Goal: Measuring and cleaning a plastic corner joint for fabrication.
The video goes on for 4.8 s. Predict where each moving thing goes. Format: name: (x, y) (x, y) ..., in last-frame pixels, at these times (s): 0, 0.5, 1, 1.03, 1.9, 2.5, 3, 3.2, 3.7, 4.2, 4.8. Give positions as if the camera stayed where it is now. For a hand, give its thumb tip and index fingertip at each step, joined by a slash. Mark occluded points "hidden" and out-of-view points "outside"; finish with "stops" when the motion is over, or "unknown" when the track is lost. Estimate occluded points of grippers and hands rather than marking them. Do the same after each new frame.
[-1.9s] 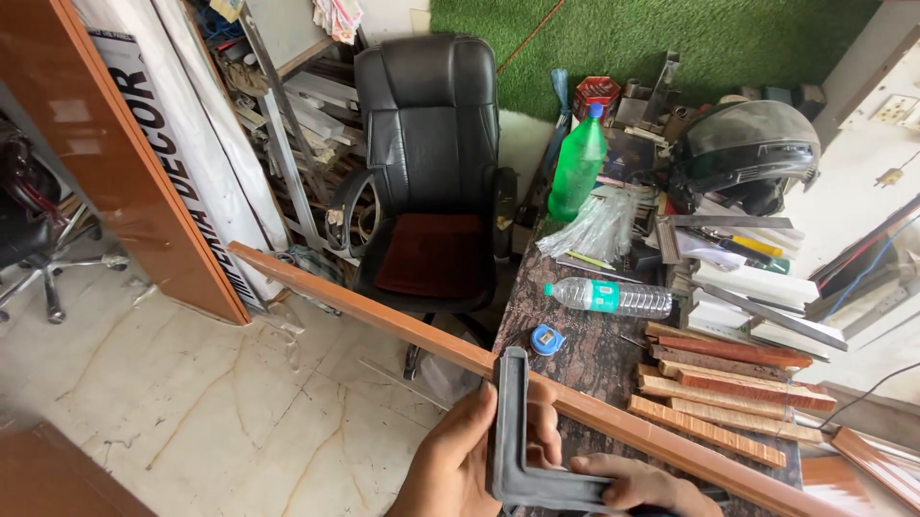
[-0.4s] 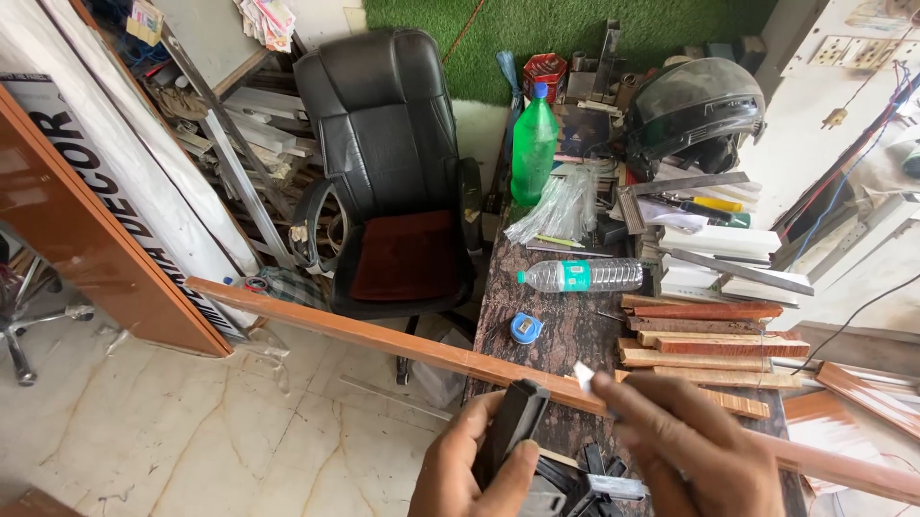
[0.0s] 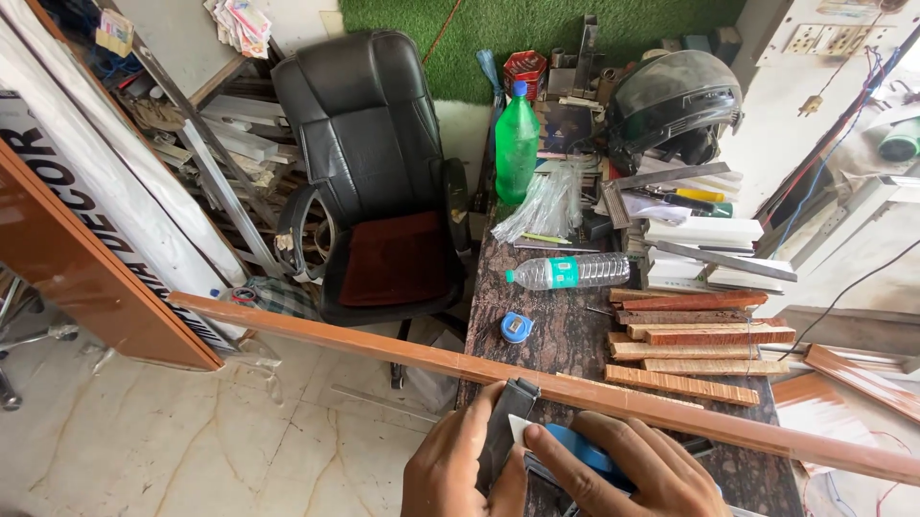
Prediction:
blue utility knife: (578, 451) (601, 421) (664, 375) (684, 393) (697, 465) (708, 426) (697, 431) (694, 441) (728, 504) outside outside
dark plastic L-shaped corner joint: (503, 431) (503, 443) (527, 484) (526, 479) (570, 453) (593, 464) (598, 481) (602, 481) (540, 417) (574, 326) (559, 329)
left hand: (511, 449)/(496, 381) (516, 457)/(499, 395) (529, 490)/(533, 458) (529, 484)/(537, 457) (617, 443)/(613, 446) (651, 441)/(656, 465) (645, 437)/(656, 481) (640, 447)/(656, 489) (613, 366)/(612, 389) (598, 323)/(587, 312) (580, 475)/(578, 454)
right hand: (566, 491)/(530, 438) (623, 436)/(602, 389) (637, 405)/(626, 356) (647, 399)/(638, 350) (698, 408)/(667, 405) (703, 406)/(705, 436) (694, 428)/(669, 441) (687, 435)/(666, 444) (709, 451)/(689, 474) outside/(753, 513) outside

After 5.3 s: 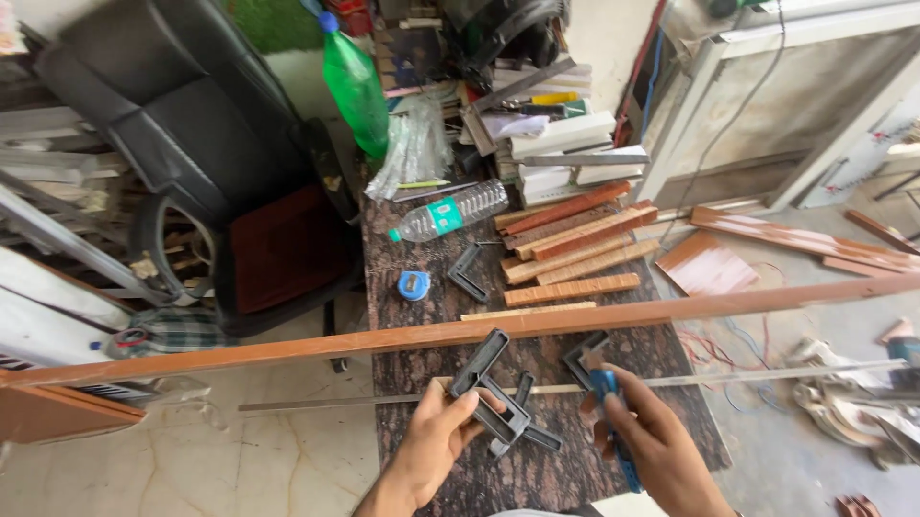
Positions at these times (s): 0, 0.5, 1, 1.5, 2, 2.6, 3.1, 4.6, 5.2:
blue utility knife: (614, 416) (502, 406) (473, 400) (460, 399) (508, 411) (520, 390) (508, 398) (489, 390) (465, 397)
dark plastic L-shaped corner joint: (474, 376) (458, 370) (426, 363) (412, 368) (410, 393) (398, 404) (416, 396) (410, 370) (374, 366)
left hand: (478, 394)/(471, 390) (466, 399)/(476, 373) (442, 402)/(439, 350) (425, 406)/(419, 356) (426, 431)/(413, 372) (426, 435)/(394, 374) (440, 418)/(403, 373) (447, 402)/(407, 347) (403, 422)/(366, 334)
right hand: (608, 396)/(591, 381) (517, 429)/(494, 370) (481, 429)/(468, 372) (472, 428)/(451, 369) (516, 408)/(506, 390) (527, 385)/(529, 369) (509, 390)/(503, 373) (495, 375)/(502, 401) (467, 425)/(463, 366)

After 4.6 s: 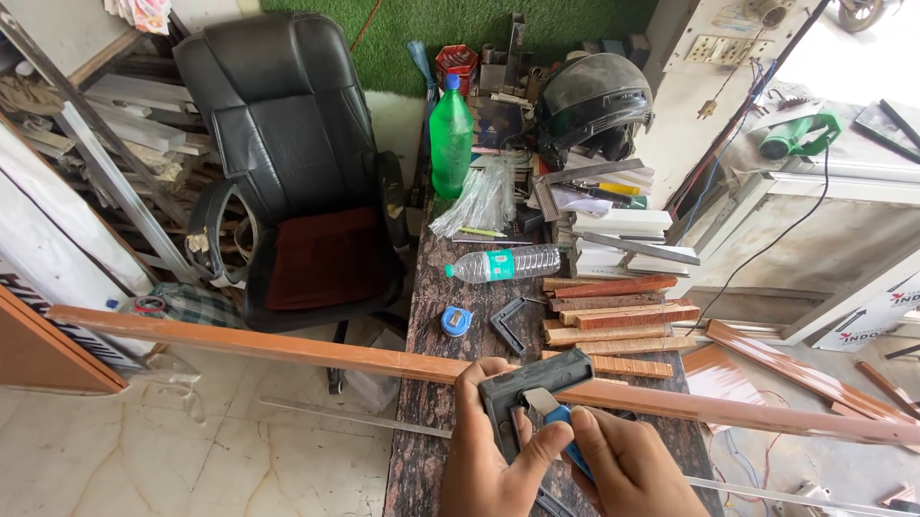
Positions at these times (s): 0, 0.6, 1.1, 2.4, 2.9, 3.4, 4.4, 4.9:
blue utility knife: (565, 431) (566, 425) (578, 417) (614, 450) (655, 461) (607, 465) (782, 448) (655, 462)
dark plastic L-shaped corner joint: (515, 388) (502, 371) (505, 378) (538, 416) (546, 424) (540, 459) (537, 448) (557, 416)
left hand: (560, 421)/(509, 368) (547, 421)/(489, 345) (537, 415)/(493, 354) (583, 447)/(534, 389) (612, 469)/(542, 403) (570, 490)/(546, 431) (541, 465)/(531, 449) (534, 423)/(535, 398)
right hand: (577, 417)/(572, 446) (563, 451)/(569, 395) (582, 438)/(582, 380) (619, 479)/(617, 427) (654, 491)/(646, 435) (587, 481)/(571, 453) (721, 427)/(739, 411) (614, 448)/(593, 428)

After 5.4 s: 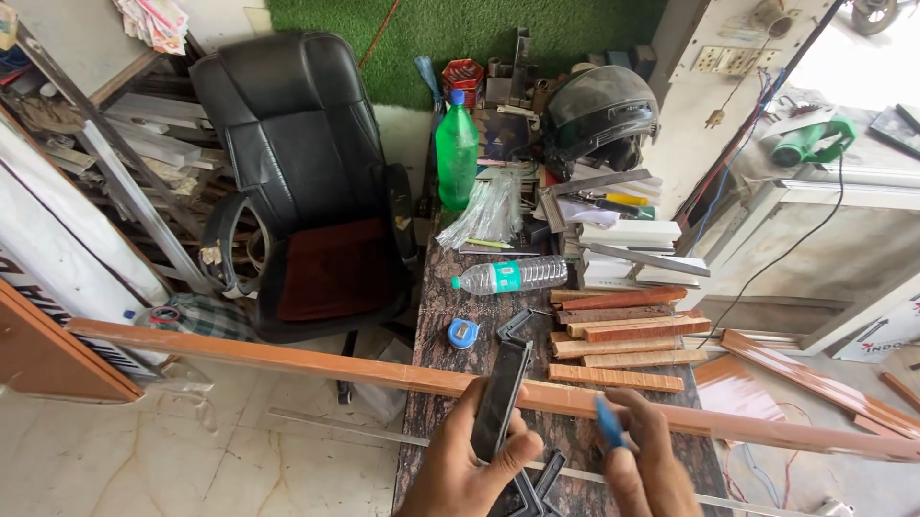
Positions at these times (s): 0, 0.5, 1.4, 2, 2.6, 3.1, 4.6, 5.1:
blue utility knife: (609, 425) (615, 335) (640, 377) (531, 432) (513, 477) (507, 466) (559, 492) (597, 456)
dark plastic L-shaped corner joint: (500, 399) (512, 450) (487, 427) (466, 446) (468, 455) (476, 449) (429, 347) (511, 429)
left hand: (533, 433)/(525, 399) (526, 482)/(513, 430) (485, 441)/(511, 430) (443, 391)/(491, 393) (457, 387)/(510, 404) (464, 379)/(520, 399) (419, 308)/(444, 320) (480, 383)/(489, 377)
right hand: (598, 448)/(601, 399) (623, 382)/(612, 332) (650, 389)/(634, 345) (543, 454)/(530, 396) (502, 487)/(520, 481) (497, 477)/(505, 451) (593, 485)/(567, 492) (552, 448)/(552, 425)

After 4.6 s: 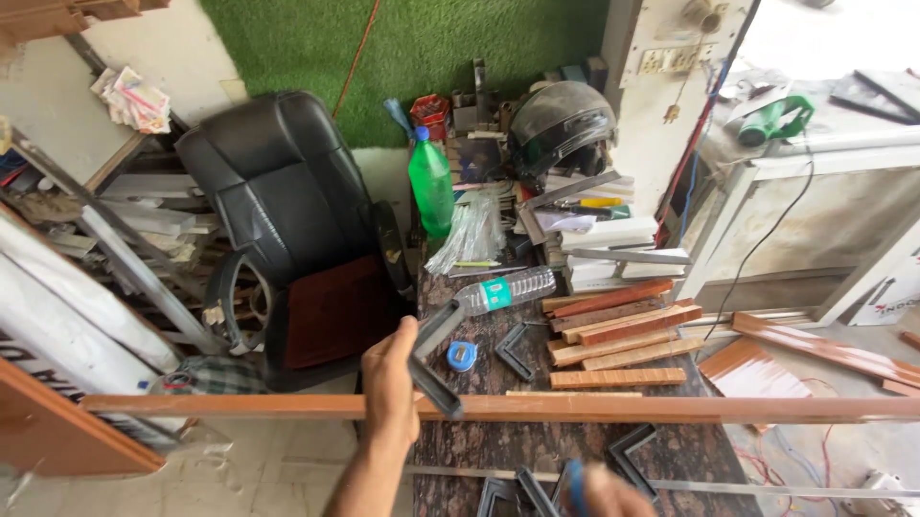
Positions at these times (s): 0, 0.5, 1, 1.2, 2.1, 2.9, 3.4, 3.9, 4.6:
blue utility knife: (575, 485) (598, 442) (621, 497) (675, 507) (627, 499) (527, 445) (639, 340) (535, 456) (620, 453)
dark plastic L-shaped corner joint: (424, 359) (514, 428) (592, 506) (552, 403) (527, 336) stops
dark plastic L-shaped corner joint: (625, 452) (625, 452) (625, 452) (625, 452) (595, 410) (464, 424) (471, 457) (468, 431) (501, 456)
left hand: (408, 323)/(435, 331) (476, 387)/(489, 381) (557, 511)/outside (543, 421)/(538, 439) (597, 456)/(598, 450) (495, 454)/(506, 432) (501, 497)/(516, 492) (493, 487)/(498, 470) (514, 514)/(496, 455)
right hand: (605, 474)/(584, 484) (553, 440)/(553, 418) (608, 472)/(599, 472) (648, 477)/(628, 479) (590, 483)/(588, 464) (533, 468)/(526, 418) (635, 361)/(631, 334) (543, 469)/(532, 422) (566, 466)/(556, 429)

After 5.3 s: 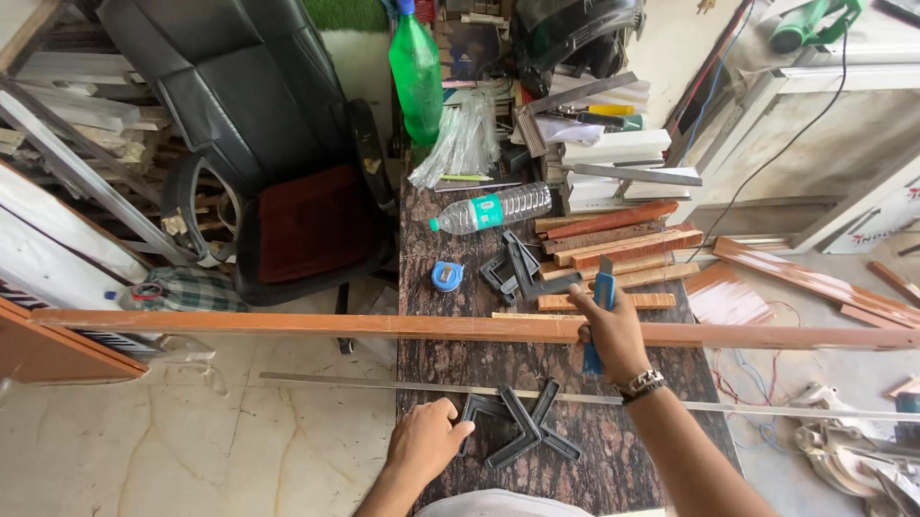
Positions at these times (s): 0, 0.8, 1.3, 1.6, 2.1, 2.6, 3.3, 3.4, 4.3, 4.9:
blue utility knife: (601, 304) (546, 390) (515, 395) (595, 349) (564, 359) (509, 371) (511, 378) (505, 375) (556, 357) (522, 317)
dark plastic L-shaped corner joint: (532, 281) (525, 250) stops
dark plastic L-shaped corner joint: (476, 409) (458, 393) (474, 388) (509, 410) (487, 386) (472, 353) (470, 361) (465, 362) (451, 365) (471, 319)
left hand: (475, 426)/(457, 426) (454, 414)/(456, 407) (480, 413)/(468, 396) (488, 439)/(482, 410) (463, 373)/(479, 341) (456, 357)/(463, 342) (453, 369)/(459, 354) (451, 370)/(453, 355) (423, 342)/(420, 314) (470, 330)/(447, 312)
right hand: (574, 301)/(578, 307) (536, 403)/(541, 405) (529, 409)/(505, 364) (577, 350)/(571, 328) (533, 356)/(516, 328) (524, 390)/(508, 336) (522, 392)/(501, 343) (518, 391)/(499, 343) (508, 378)/(519, 345) (493, 316)/(502, 315)

